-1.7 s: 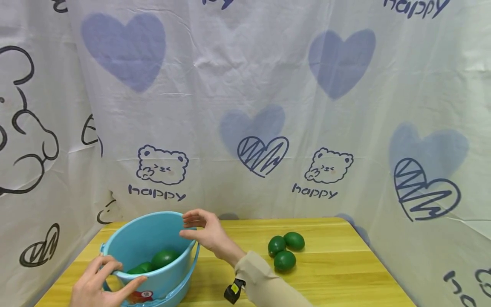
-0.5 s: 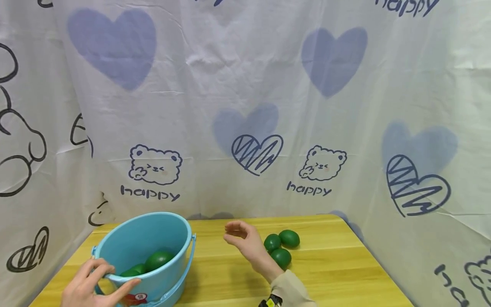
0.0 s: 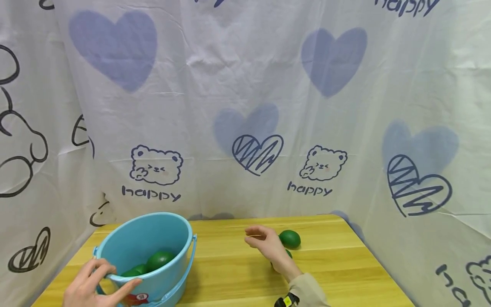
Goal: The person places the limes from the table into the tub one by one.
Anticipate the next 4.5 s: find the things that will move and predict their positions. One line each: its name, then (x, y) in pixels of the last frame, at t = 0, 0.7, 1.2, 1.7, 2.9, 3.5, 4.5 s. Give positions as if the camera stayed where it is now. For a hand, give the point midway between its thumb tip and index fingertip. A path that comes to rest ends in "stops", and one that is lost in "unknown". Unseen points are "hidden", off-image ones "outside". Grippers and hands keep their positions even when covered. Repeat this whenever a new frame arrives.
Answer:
green lime: (283, 258) (283, 258) (283, 258) (279, 260) (278, 257) (272, 251) (237, 246)
right hand: (244, 229) (276, 236) (278, 244) (276, 248) (270, 250) (261, 246) (227, 241)

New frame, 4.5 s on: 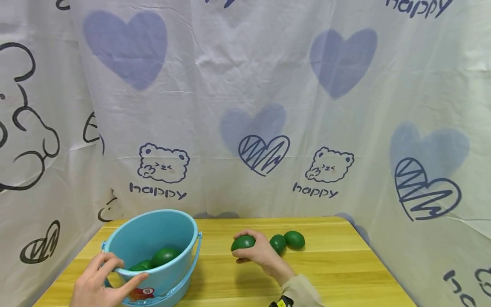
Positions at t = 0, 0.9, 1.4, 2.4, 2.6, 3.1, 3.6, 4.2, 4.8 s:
green lime: (243, 245) (204, 228) (193, 225) (187, 218) (186, 216) (185, 215) (185, 214) (150, 248) (150, 248)
right hand: (232, 240) (194, 226) (188, 223) (179, 216) (180, 215) (179, 213) (180, 211) (180, 212) (197, 212)

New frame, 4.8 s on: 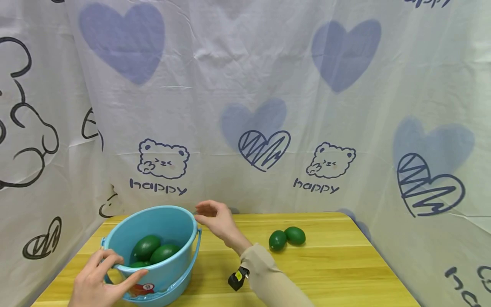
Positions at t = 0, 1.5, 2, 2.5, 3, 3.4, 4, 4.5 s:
right hand: (196, 209) (242, 218) (266, 219) (285, 219) (296, 224) (294, 227) (292, 227) (298, 225)

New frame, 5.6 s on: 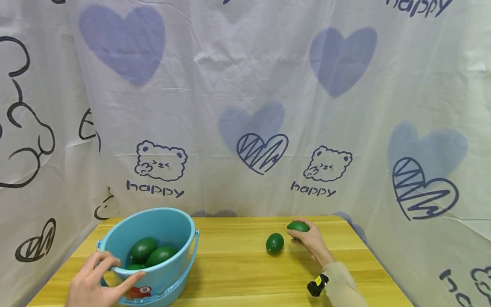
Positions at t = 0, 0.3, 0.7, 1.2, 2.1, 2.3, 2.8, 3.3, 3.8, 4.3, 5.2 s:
green lime: (298, 229) (288, 229) (274, 228) (253, 227) (208, 215) (201, 212) (186, 212) (183, 213) (167, 238) stops
right hand: (286, 222) (276, 223) (263, 224) (242, 223) (200, 212) (194, 208) (181, 209) (178, 209) (185, 209) (211, 211) (254, 221)

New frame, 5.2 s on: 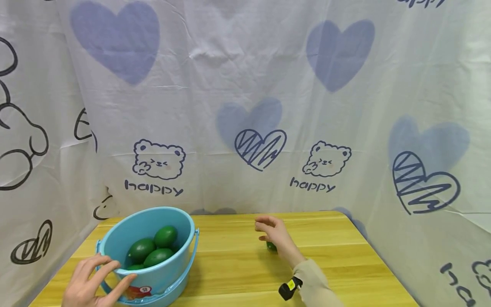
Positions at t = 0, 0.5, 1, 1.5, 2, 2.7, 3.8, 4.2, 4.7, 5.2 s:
green lime: (272, 244) (272, 244) (275, 240) (274, 240) (274, 239) (273, 229) (241, 222) (229, 221) (219, 219) (208, 215)
right hand: (253, 218) (275, 223) (277, 229) (272, 229) (269, 229) (263, 218) (231, 217) (219, 216) (210, 215) (199, 211)

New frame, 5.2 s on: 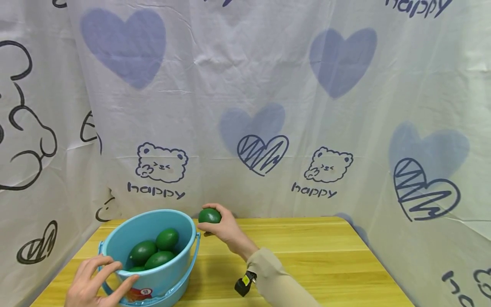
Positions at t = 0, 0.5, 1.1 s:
green lime: (209, 217) (194, 215) (176, 249)
right hand: (201, 213) (188, 212) (178, 219)

